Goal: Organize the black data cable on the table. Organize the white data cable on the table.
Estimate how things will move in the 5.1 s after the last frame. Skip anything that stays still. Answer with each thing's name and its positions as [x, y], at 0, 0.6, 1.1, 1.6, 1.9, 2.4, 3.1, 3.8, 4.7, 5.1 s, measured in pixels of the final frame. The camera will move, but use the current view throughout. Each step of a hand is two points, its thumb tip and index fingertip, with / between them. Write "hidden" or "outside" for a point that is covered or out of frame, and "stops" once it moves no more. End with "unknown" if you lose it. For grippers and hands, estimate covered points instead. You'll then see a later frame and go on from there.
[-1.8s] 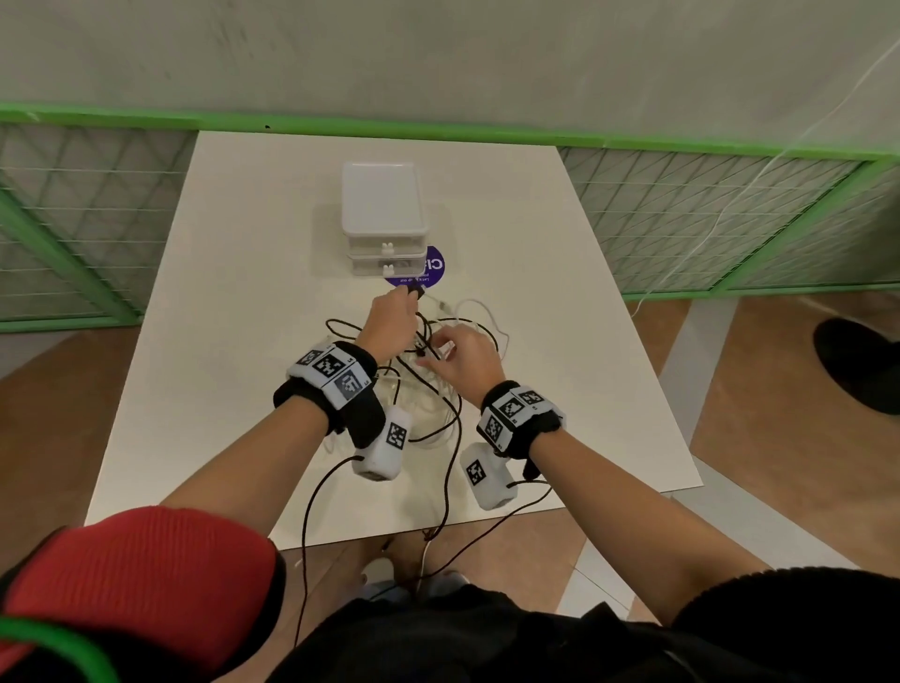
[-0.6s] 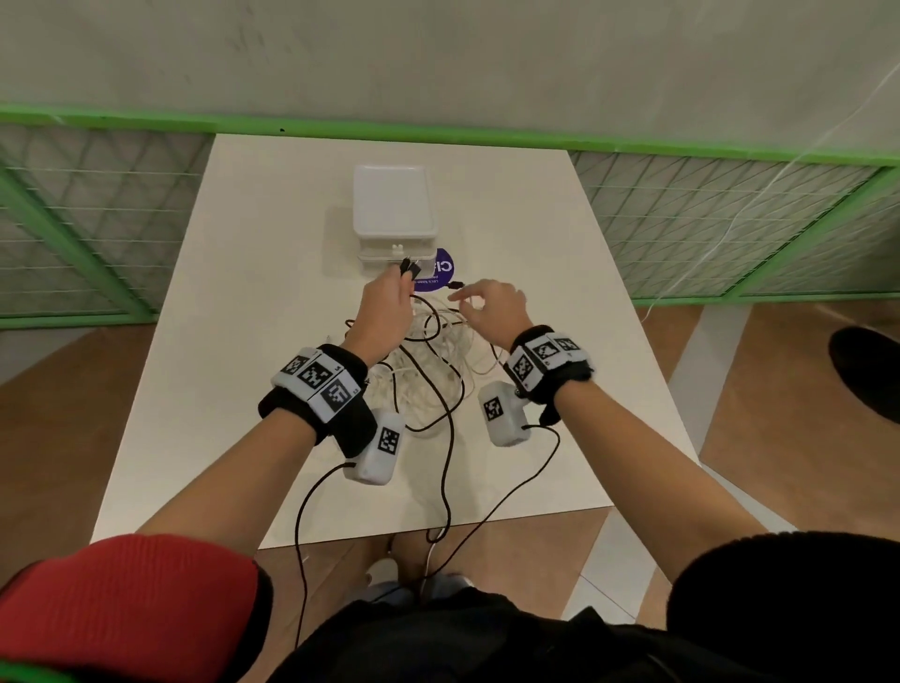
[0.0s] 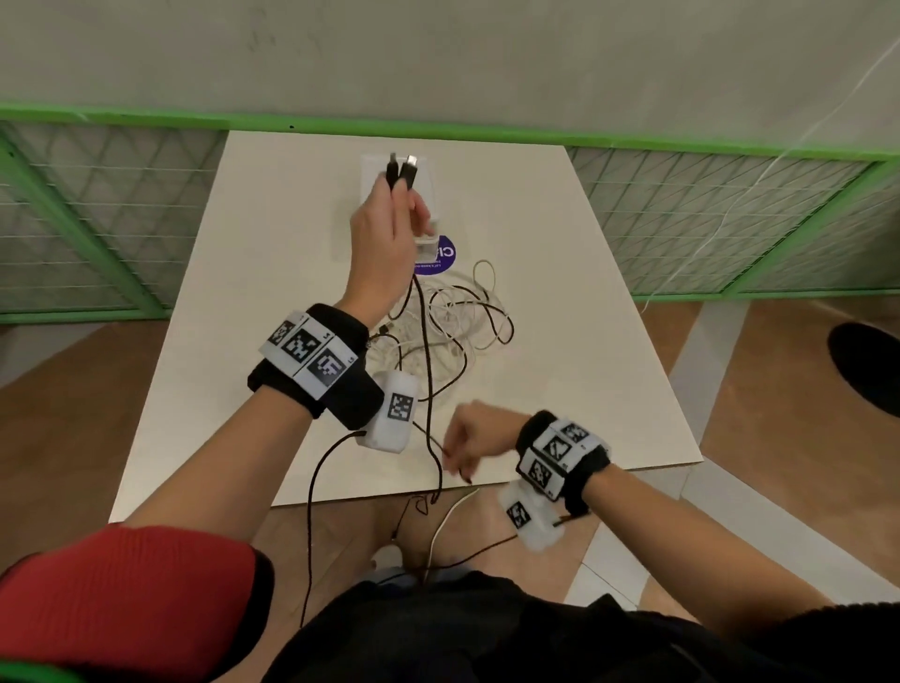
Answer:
black data cables: [425, 331] [468, 349] [440, 342] [451, 377] [452, 358] [461, 373] [386, 383] [396, 353] [403, 350] [392, 334]
left hand: [398, 185]/[421, 201] [465, 182]/[470, 217] [402, 135]/[427, 156] [450, 245]/[467, 271] [439, 229]/[456, 256] [463, 248]/[481, 266] [372, 285]/[371, 295] [364, 330]/[361, 332] [394, 300]/[395, 305] [380, 256]/[384, 262]
right hand: [447, 466]/[451, 467] [460, 354]/[472, 329] [448, 410]/[462, 421] [420, 378]/[426, 368] [422, 363]/[422, 360] [430, 381]/[431, 364] [402, 363]/[387, 338] [429, 383]/[425, 366] [440, 373]/[433, 349] [441, 328]/[440, 334]

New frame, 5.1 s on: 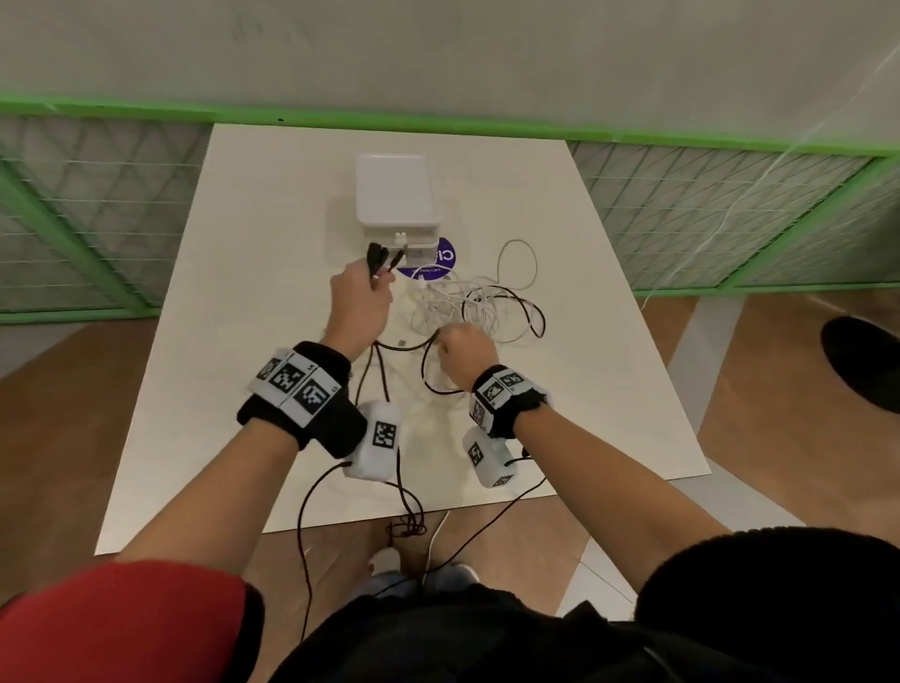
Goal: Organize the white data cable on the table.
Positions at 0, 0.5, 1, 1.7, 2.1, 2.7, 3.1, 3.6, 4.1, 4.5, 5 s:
black data cables: [392, 348] [432, 357] [412, 332] [453, 368] [454, 331] [409, 332] [457, 320] [455, 317] [403, 332] [462, 309] [442, 308]
left hand: [380, 269]/[384, 274] [453, 280]/[461, 300] [400, 236]/[413, 260] [481, 336]/[451, 349] [450, 270]/[451, 287] [402, 236]/[373, 178] [457, 311]/[453, 309] [462, 261]/[452, 287] [379, 215]/[381, 199] [470, 315]/[452, 306] [433, 210]/[431, 231]
right hand: [444, 340]/[442, 345] [473, 285]/[453, 273] [463, 357]/[450, 354] [461, 353]/[454, 365] [465, 342]/[462, 359] [478, 349]/[466, 342] [457, 339]/[448, 348] [470, 345]/[470, 340] [465, 341]/[459, 347] [466, 325]/[453, 323] [473, 356]/[466, 360]

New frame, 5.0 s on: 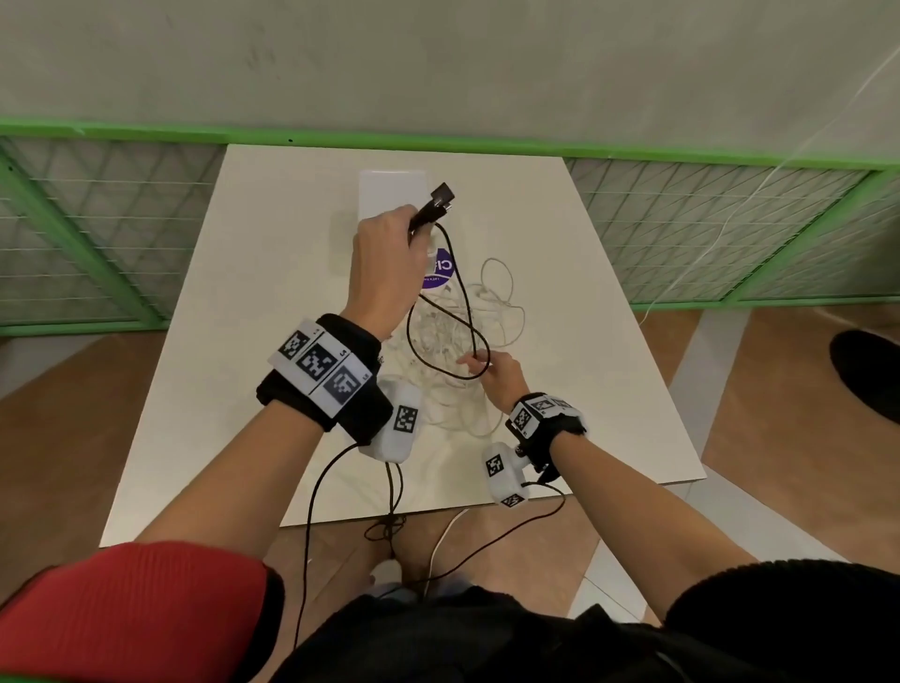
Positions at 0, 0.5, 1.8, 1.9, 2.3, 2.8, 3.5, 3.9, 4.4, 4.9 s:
black data cables: [436, 310] [410, 338] [464, 364] [460, 373] [447, 416] [444, 412] [455, 401] [413, 373] [407, 366] [369, 363]
white data cables: [457, 342] [457, 342] [457, 342] [457, 342] [457, 342] [457, 342] [457, 342] [457, 342] [449, 326] [428, 314]
left hand: [424, 215]/[423, 234] [455, 264]/[441, 290] [488, 237]/[479, 275] [477, 237]/[466, 278] [493, 286]/[488, 324] [488, 319]/[484, 350] [451, 290]/[459, 309] [405, 267]/[415, 287] [403, 269]/[415, 284] [359, 268]/[368, 280]
right hand: [468, 359]/[462, 364] [451, 293]/[453, 269] [444, 388]/[431, 392] [452, 415]/[451, 446] [441, 386]/[455, 411] [490, 310]/[469, 321] [447, 343]/[449, 290] [503, 342]/[488, 341] [474, 374]/[477, 369] [442, 335]/[435, 337]

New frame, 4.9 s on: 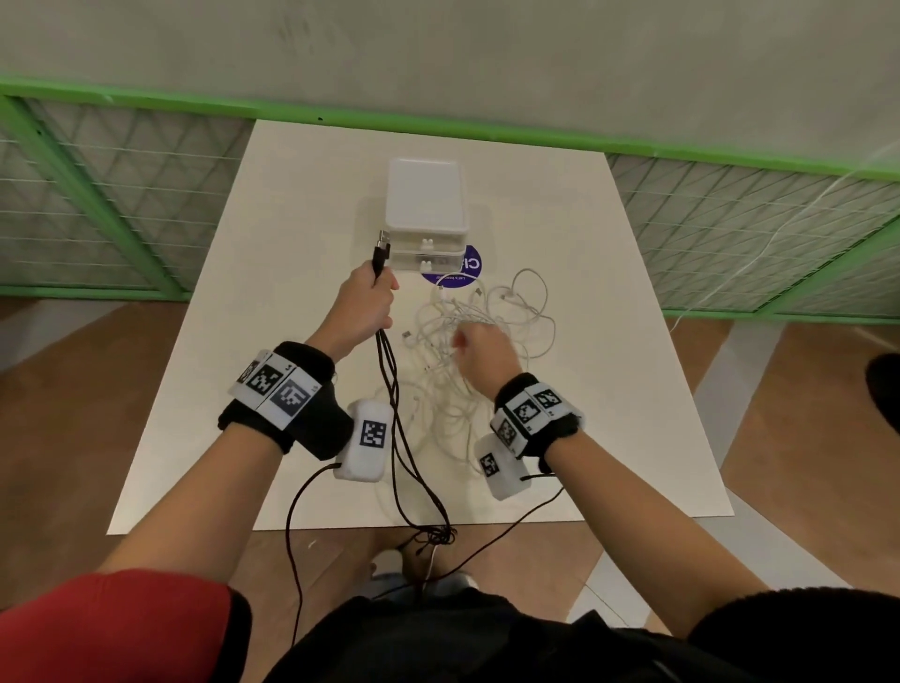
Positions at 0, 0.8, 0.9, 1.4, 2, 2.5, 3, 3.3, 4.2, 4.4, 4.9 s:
black data cables: [388, 373] [400, 375] [394, 375] [412, 388] [431, 397] [420, 378] [421, 371] [383, 357] [362, 352] [381, 374] [402, 400]
white data cables: [461, 345] [460, 344] [457, 346] [439, 433] hidden [523, 522] [492, 459] [497, 564] hidden hidden hidden
left hand: [385, 270]/[393, 285] [407, 273]/[417, 292] [396, 271]/[407, 287] [449, 274]/[453, 276] [440, 258]/[455, 289] [397, 209]/[414, 242] [436, 200]/[447, 241] [366, 160]/[387, 196] [422, 229]/[401, 241] [439, 251]/[428, 243] [485, 312]/[467, 335]
right hand: [465, 344]/[458, 345] [407, 403]/[410, 406] [409, 387]/[417, 396] [453, 289]/[445, 266] [444, 343]/[449, 308] [459, 355]/[449, 354] [459, 338]/[451, 306] [467, 357]/[462, 384] [495, 357]/[489, 377] [502, 348]/[485, 355] [490, 327]/[482, 317]

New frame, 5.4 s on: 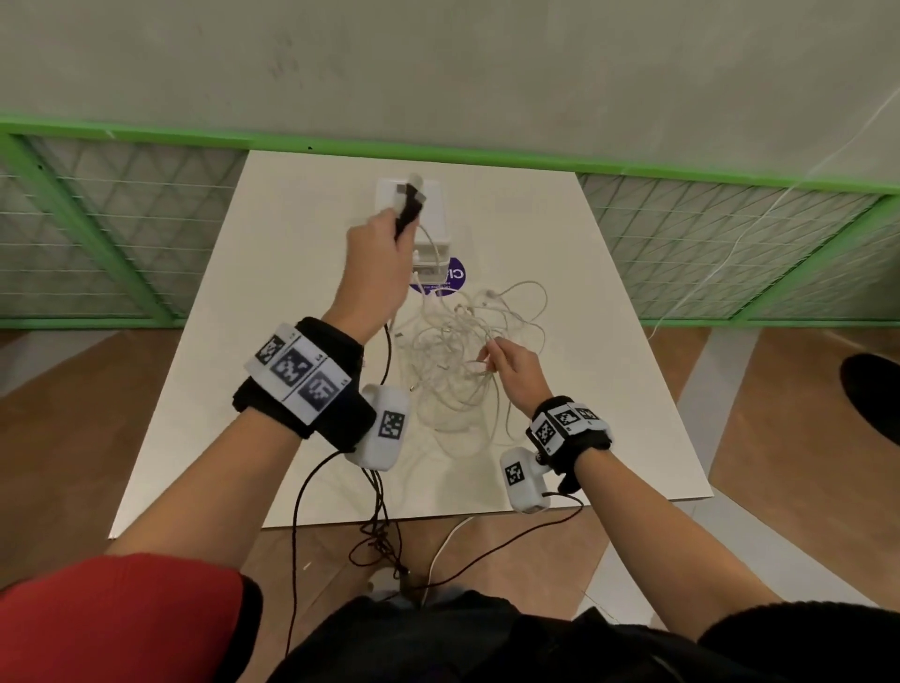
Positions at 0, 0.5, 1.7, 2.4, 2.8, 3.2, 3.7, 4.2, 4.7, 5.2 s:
black data cables: [387, 355] [386, 401] [381, 341] [433, 402] [447, 421] [469, 402] [466, 390] [461, 393] [444, 381] [400, 364]
white data cables: [453, 352] [462, 367] [463, 357] [490, 362] [502, 358] [502, 366] [500, 373] [494, 375] [475, 376] [468, 330]
left hand: [411, 213]/[410, 234] [468, 314]/[455, 319] [417, 182]/[425, 218] [478, 249]/[488, 288] [487, 295]/[509, 310] [478, 282]/[504, 300] [492, 285]/[518, 310] [488, 285]/[496, 309] [466, 262]/[481, 284] [398, 262]/[411, 277]
right hand: [490, 344]/[481, 364] [465, 315]/[460, 336] [462, 424]/[470, 453] [458, 395]/[448, 407] [461, 364]/[446, 368] [470, 358]/[465, 375] [515, 255]/[498, 253] [492, 271]/[478, 255] [467, 284]/[471, 242] [412, 351]/[404, 340]

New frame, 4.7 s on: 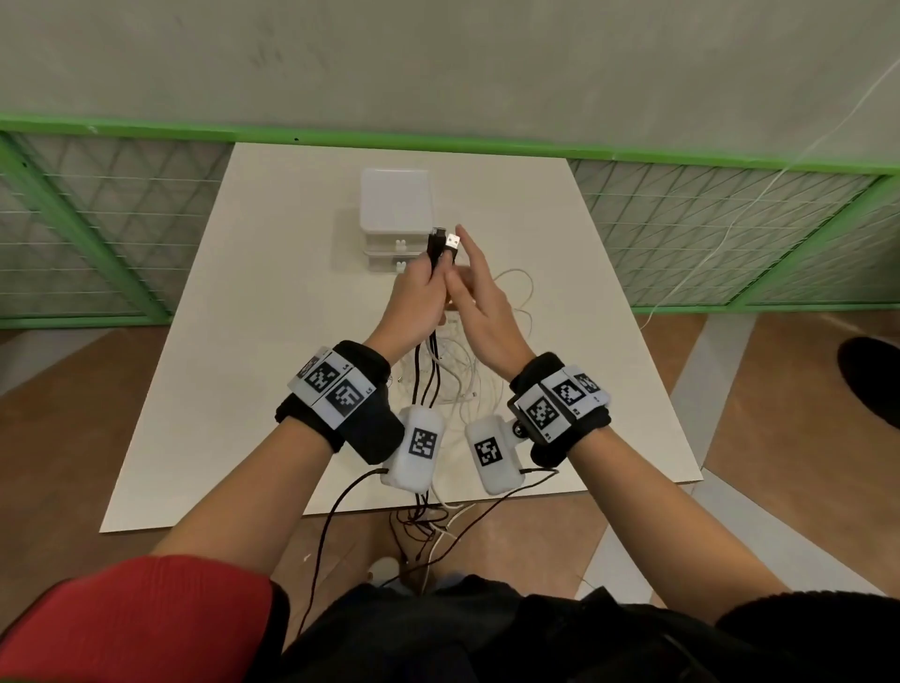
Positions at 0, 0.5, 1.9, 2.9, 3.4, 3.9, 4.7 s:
black data cables: [427, 369] [383, 353] [387, 375] [382, 357] [381, 395] [386, 394] [369, 398]
white data cables: [458, 363] [453, 319] [461, 324] [448, 320] [470, 327] [471, 327] [445, 341]
left hand: [447, 249]/[463, 271] [380, 251]/[393, 265] [398, 273]/[409, 290] [358, 213]/[376, 243] [441, 306]/[421, 316] [419, 290]/[417, 306] [446, 312]/[430, 304]
right hand: [447, 270]/[451, 228] [399, 341]/[392, 330] [406, 336]/[402, 338] [429, 338]/[429, 353] [434, 338]/[423, 344] [429, 326]/[424, 330] [432, 335]/[429, 337]

